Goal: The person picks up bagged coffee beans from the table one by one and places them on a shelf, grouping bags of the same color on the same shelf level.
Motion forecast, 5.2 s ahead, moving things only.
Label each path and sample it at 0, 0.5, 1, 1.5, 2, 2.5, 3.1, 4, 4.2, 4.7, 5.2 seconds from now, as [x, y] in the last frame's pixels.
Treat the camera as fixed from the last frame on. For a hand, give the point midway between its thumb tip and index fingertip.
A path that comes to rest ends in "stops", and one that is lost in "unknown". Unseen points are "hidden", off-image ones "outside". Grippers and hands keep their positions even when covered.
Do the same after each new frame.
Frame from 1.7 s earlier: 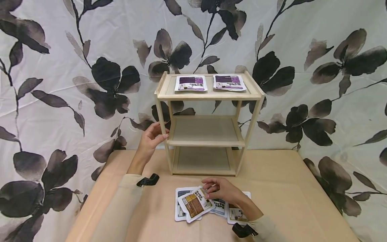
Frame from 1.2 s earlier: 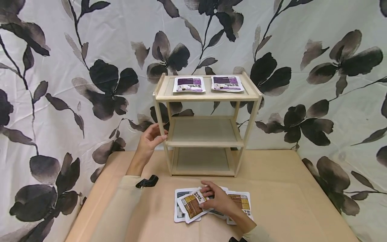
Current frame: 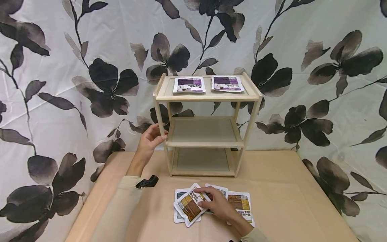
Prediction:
yellow-brown coffee bag: [192, 204] [192, 206] [194, 211] [191, 215] [192, 215] [192, 215] [193, 216] [199, 191] [201, 186] [204, 174] [206, 160]
right hand: [201, 198] [203, 197] [203, 197] [197, 208] [199, 208] [197, 209] [197, 208] [206, 184] [209, 179] [213, 167] [217, 153]

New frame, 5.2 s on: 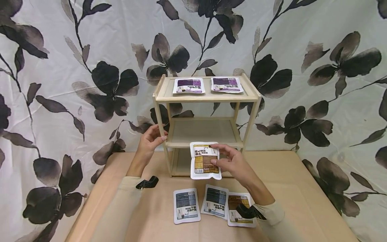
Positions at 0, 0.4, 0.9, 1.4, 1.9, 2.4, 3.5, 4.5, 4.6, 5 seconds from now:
yellow-brown coffee bag: [206, 161] [209, 147] [209, 137] [211, 131] [214, 128] stops
right hand: [216, 154] [220, 141] [220, 132] [221, 124] [225, 121] [229, 121] [228, 125] [232, 115] [228, 118] [223, 127]

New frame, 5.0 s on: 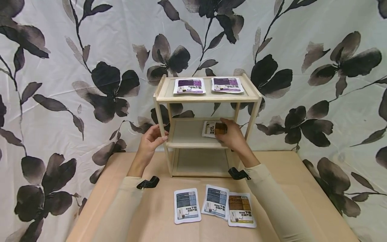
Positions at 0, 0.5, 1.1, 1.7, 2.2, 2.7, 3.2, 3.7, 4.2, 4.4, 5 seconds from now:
right hand: [224, 127] [224, 125] [228, 127] [227, 127] [225, 137] [221, 158] [224, 171] [230, 181] [235, 189] [238, 191] [248, 201]

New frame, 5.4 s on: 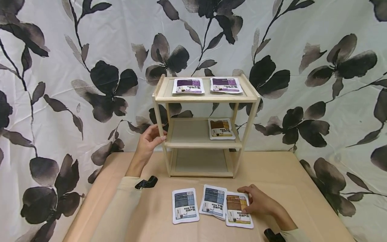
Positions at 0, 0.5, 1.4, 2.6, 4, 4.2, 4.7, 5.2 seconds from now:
yellow-brown coffee bag: [239, 210] [238, 207] [237, 201] [237, 193] [219, 175] [218, 171] [211, 161] [208, 152]
right hand: [245, 202] [243, 200] [245, 195] [246, 189] [230, 170] [229, 167] [223, 158] [220, 150]

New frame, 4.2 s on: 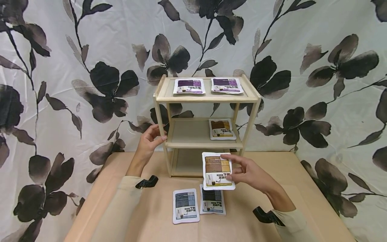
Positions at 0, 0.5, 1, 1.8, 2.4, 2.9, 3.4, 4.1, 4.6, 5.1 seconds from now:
yellow-brown coffee bag: [218, 171] [212, 161] [209, 152] [204, 141] [199, 135] [196, 131] [193, 129] [191, 130] stops
right hand: [230, 167] [224, 158] [221, 150] [216, 139] [210, 133] [206, 129] [203, 126] [204, 126] [204, 127] [205, 130]

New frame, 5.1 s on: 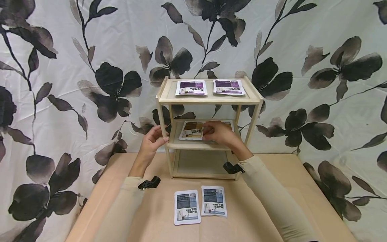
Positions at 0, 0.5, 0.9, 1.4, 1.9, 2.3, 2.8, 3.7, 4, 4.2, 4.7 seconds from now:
right hand: [206, 131] [210, 133] [213, 137] [212, 146] [210, 160] [212, 168] [215, 177] [216, 189] [218, 190] [220, 192] [221, 192]

